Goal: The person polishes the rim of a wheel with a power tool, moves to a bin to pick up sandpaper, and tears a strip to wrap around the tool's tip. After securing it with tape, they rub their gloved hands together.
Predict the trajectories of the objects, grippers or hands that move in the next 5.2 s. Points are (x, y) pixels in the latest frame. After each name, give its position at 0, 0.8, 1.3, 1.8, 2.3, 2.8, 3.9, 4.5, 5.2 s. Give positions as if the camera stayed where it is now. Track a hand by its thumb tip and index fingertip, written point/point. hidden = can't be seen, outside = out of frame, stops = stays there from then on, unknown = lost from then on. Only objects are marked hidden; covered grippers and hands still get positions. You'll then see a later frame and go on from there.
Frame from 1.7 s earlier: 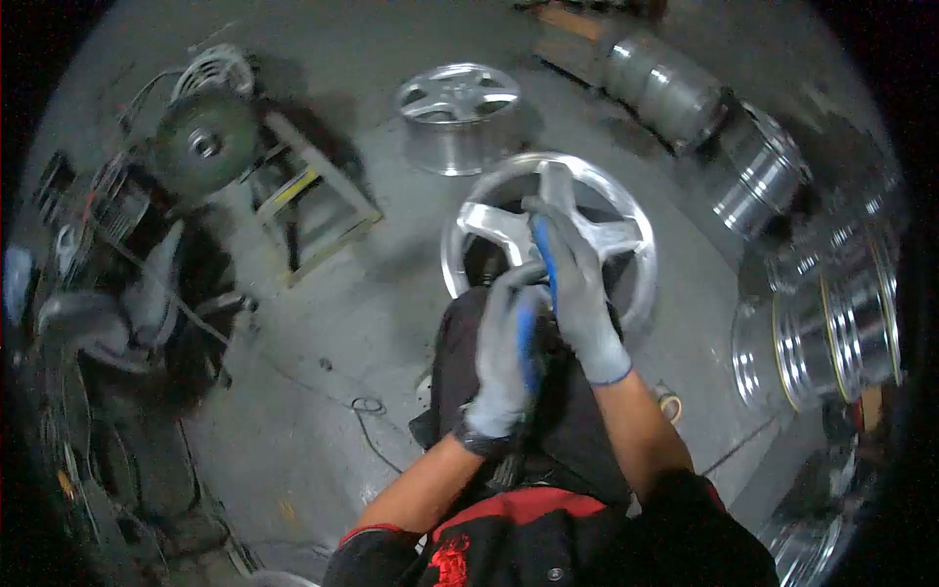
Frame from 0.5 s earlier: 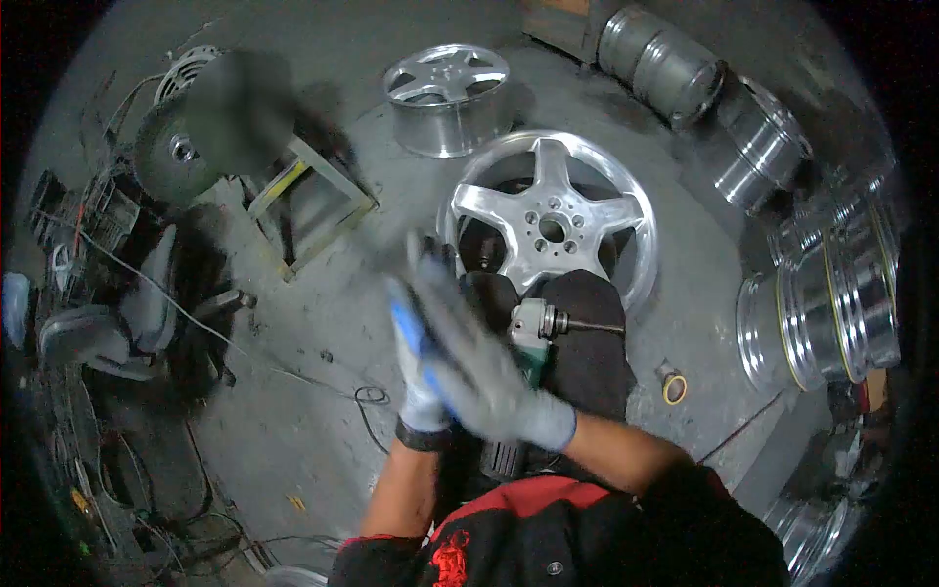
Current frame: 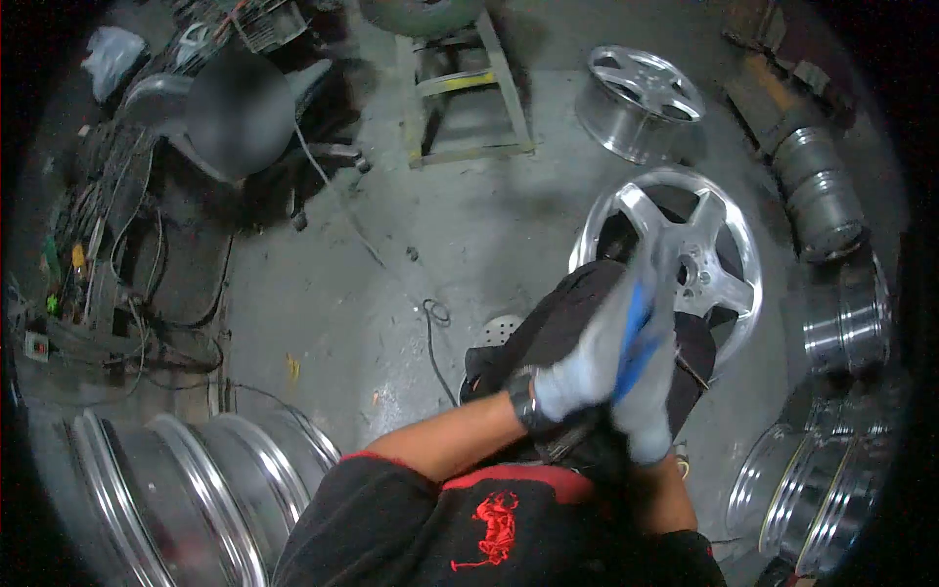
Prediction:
yellow tape roll: (682, 465) (682, 465) (682, 465) (682, 465) (682, 473) (653, 484) stops
gray-brown sandpaper piece: (678, 453) (678, 453) (678, 453) (678, 453) (678, 453) (678, 455) (746, 383) (732, 355) (722, 379)
left hand: (639, 312)/(637, 260) (343, 273)/(338, 262) (466, 208)/(459, 201) (678, 315)/(689, 301) (690, 334)/(696, 325) (690, 321)/(693, 311) (767, 363)/(771, 349) (738, 321)/(735, 327) (738, 344)/(734, 339)
right hand: (627, 328)/(652, 293) (780, 352)/(789, 328) (715, 480)/(715, 478) (650, 474)/(652, 477) (668, 465)/(670, 472) (684, 458)/(688, 465) (760, 384)/(771, 364) (753, 371)/(750, 367) (739, 382)/(742, 375)

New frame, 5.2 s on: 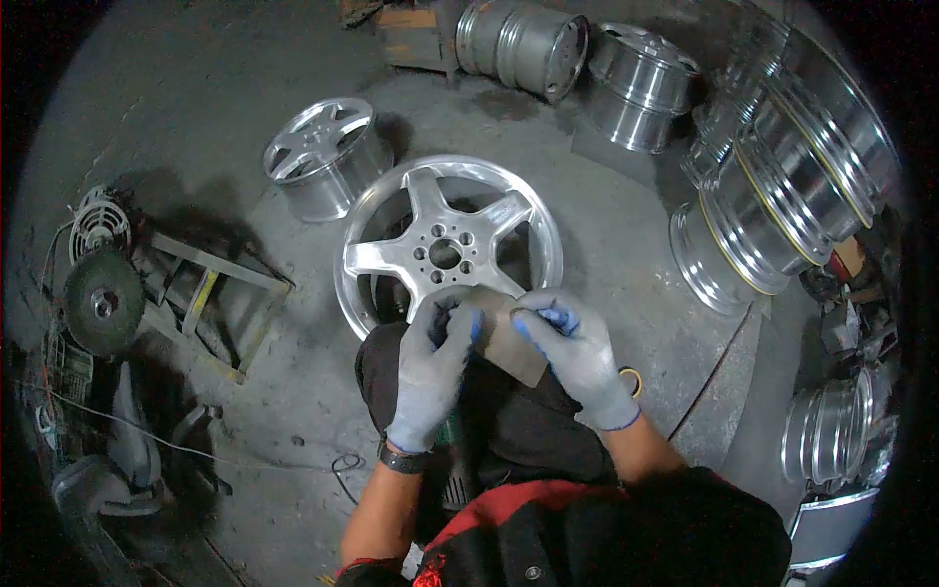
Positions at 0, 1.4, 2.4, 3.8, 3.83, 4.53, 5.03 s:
gray-brown sandpaper piece: (503, 335) (483, 328) hidden hidden hidden (445, 339) hidden
left hand: (470, 308)/(474, 300) (465, 323)/(459, 294) (431, 320)/(460, 260) (480, 318)/(454, 259) (490, 325)/(463, 265) (431, 311)/(421, 277) (399, 322)/(401, 282)
right hand: (518, 321)/(517, 310) (520, 317)/(521, 302) (479, 280)/(462, 238) (505, 298)/(468, 254) (505, 286)/(474, 243) (474, 356)/(453, 295) (445, 384)/(431, 310)

